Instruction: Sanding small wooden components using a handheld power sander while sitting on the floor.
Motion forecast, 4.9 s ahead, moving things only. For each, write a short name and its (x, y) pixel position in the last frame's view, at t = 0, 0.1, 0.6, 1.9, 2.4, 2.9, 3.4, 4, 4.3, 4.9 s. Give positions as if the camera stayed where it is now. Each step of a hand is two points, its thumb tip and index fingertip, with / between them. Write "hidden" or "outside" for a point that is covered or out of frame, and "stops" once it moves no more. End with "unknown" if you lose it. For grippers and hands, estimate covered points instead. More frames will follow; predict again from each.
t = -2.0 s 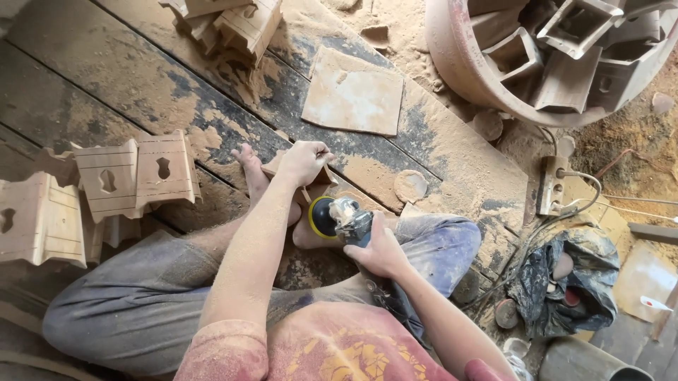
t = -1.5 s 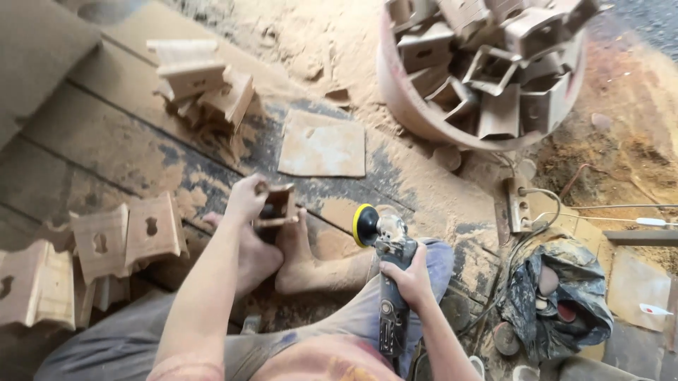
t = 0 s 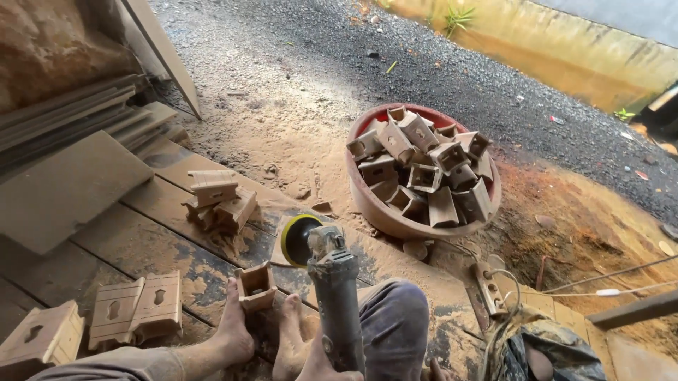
power sander with yellow disc: (334, 286) (330, 286) (320, 284) (311, 285) (312, 281) (310, 284) (305, 283) (318, 290) (343, 292) (339, 273)
left hand: (232, 278)/(269, 287) (232, 280)/(267, 290) (224, 280)/(263, 285) (222, 278)/(264, 283) (224, 273)/(256, 281) (232, 272)/(264, 282) (234, 274)/(259, 283) (240, 274)/(270, 284) (364, 375)/(348, 317) (344, 340)/(334, 302)
right hand: (289, 307)/(322, 308) (295, 301)/(316, 298) (444, 335)/(445, 343) unknown

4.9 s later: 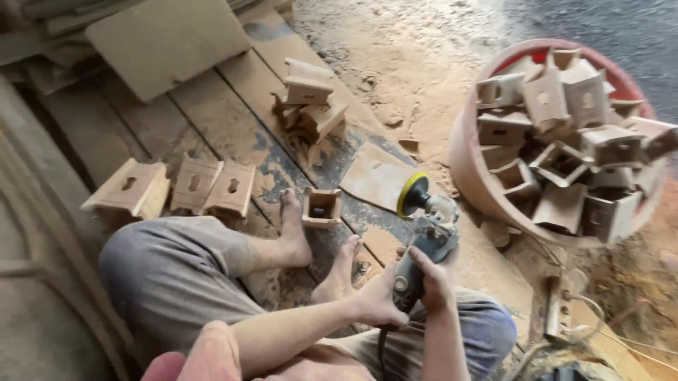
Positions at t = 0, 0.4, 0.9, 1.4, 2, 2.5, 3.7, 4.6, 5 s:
power sander with yellow disc: (426, 248) (431, 245) (456, 282) (430, 293) (392, 294) (386, 288) (387, 291) (391, 296) (378, 289)
hollow wooden box with keyhole cutout: (322, 207) (322, 207) (326, 211) (330, 237) (334, 239) (332, 233) stops
left hand: (406, 319)/(406, 272) (408, 311)/(407, 274) (341, 213)/(339, 217) (332, 225)/(344, 223) (357, 224)/(354, 231) (357, 224)/(354, 232) (361, 229)/(358, 234) stops
right hand: (411, 250)/(437, 235) (417, 244)/(441, 228) (448, 279)/(457, 260) (419, 288)/(442, 278) (375, 298)/(404, 293) (370, 292)/(399, 286) (369, 295)/(398, 284) (374, 300)/(403, 294) (362, 294)/(390, 285)

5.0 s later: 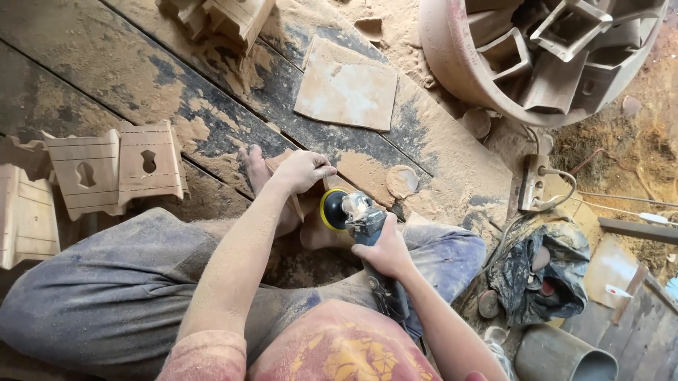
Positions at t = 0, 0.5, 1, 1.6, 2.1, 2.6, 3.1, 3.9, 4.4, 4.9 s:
power sander with yellow disc: (370, 235) (382, 236) (379, 234) (378, 230) (374, 229) (384, 242) (364, 247) stops
left hand: (335, 170)/(332, 174) (335, 171)/(331, 173) (334, 170)/(330, 173) (334, 169)/(330, 172) (333, 170)/(331, 172) (333, 157)/(330, 164) (330, 154)/(328, 161) (329, 151)/(328, 158) (331, 153)/(329, 160) (332, 155)/(328, 163)
right hand: (355, 248)/(381, 225) (365, 248)/(395, 225) (361, 246)/(389, 224) (360, 242)/(388, 221) (357, 243)/(386, 221) (370, 259)/(394, 235) (350, 265)/(373, 240) stops

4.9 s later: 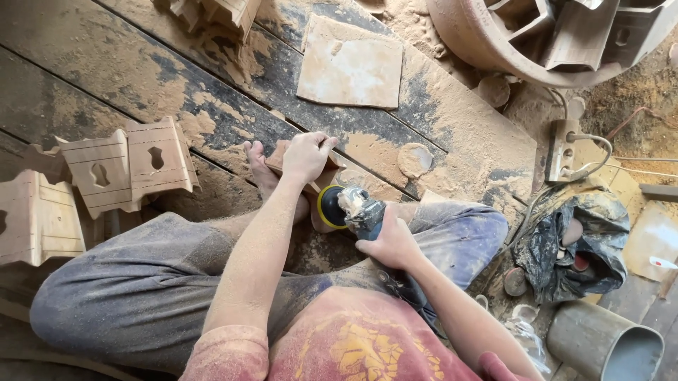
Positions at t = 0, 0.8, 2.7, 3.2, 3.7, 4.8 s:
power sander with yellow disc: (370, 225) (374, 224) (423, 219) hidden hidden (415, 215)
hollow wooden box with keyhole cutout: (307, 167) (307, 169) (176, 59) (59, 112) (80, 121) (80, 121)
hollow wooden box with keyhole cutout: hidden hidden outside outside outside (308, 156)
left hand: (334, 138)/(332, 146) (336, 140)/(333, 147) (215, 91)/(144, 11) (111, 106)/(90, 46) outside (304, 183)/(299, 169)
right hand: (356, 244)/(381, 219) (361, 242)/(385, 215) (409, 232)/(436, 208) unknown

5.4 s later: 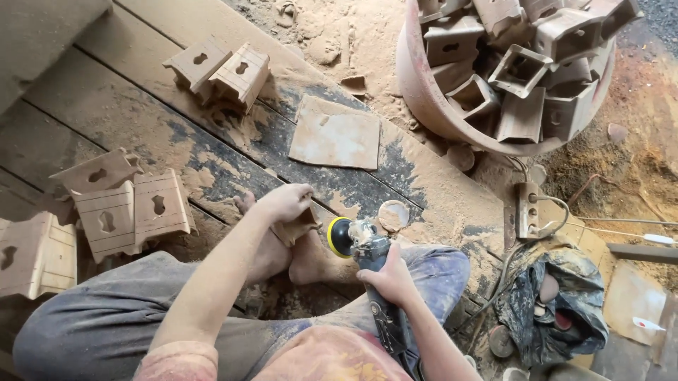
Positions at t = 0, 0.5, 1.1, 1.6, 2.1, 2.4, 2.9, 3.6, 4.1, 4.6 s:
power sander with yellow disc: (374, 261) (361, 256) (359, 256) (369, 253) (360, 256) stops
left hand: (311, 202)/(313, 195) (319, 199)/(318, 200) (323, 198)/(324, 201) (324, 202)/(323, 203) (325, 203)/(325, 204) (324, 203)/(323, 204) (325, 203)/(324, 204) (323, 197)/(323, 199) (322, 200)/(323, 202) (324, 205)/(323, 205)
right hand: (358, 274)/(385, 255) (349, 273)/(372, 244) (348, 273)/(370, 244) (354, 268)/(380, 245) (348, 271)/(371, 244) stops

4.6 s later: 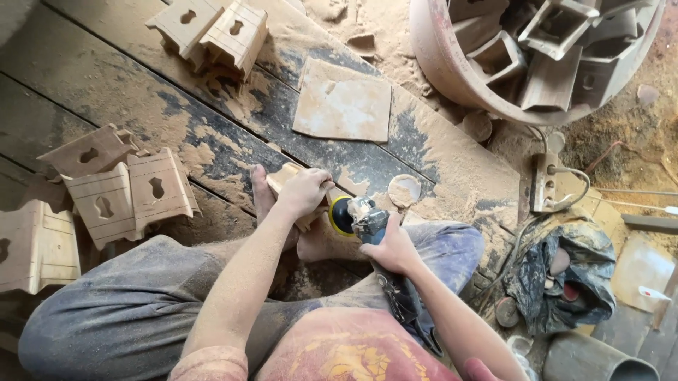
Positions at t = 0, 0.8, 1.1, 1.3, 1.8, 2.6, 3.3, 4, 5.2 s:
power sander with yellow disc: (374, 233) (374, 251) (363, 248) (362, 248) (365, 246) (365, 247) (360, 244) (366, 245) (385, 241)
left hand: (331, 181)/(330, 181) (331, 166)/(329, 170) (331, 164)/(330, 168) (331, 166)/(331, 170) (330, 166)/(330, 169) (332, 167)/(331, 170) (333, 168)/(331, 171) (330, 169)/(328, 169) (289, 184)/(283, 176)
right hand: (361, 248)/(385, 224) (362, 269)/(384, 239) (351, 269)/(371, 239) (350, 268)/(372, 241) (355, 265)/(375, 234) (355, 266)/(377, 241) (349, 266)/(371, 239) (353, 268)/(376, 239) (375, 264)/(396, 233)

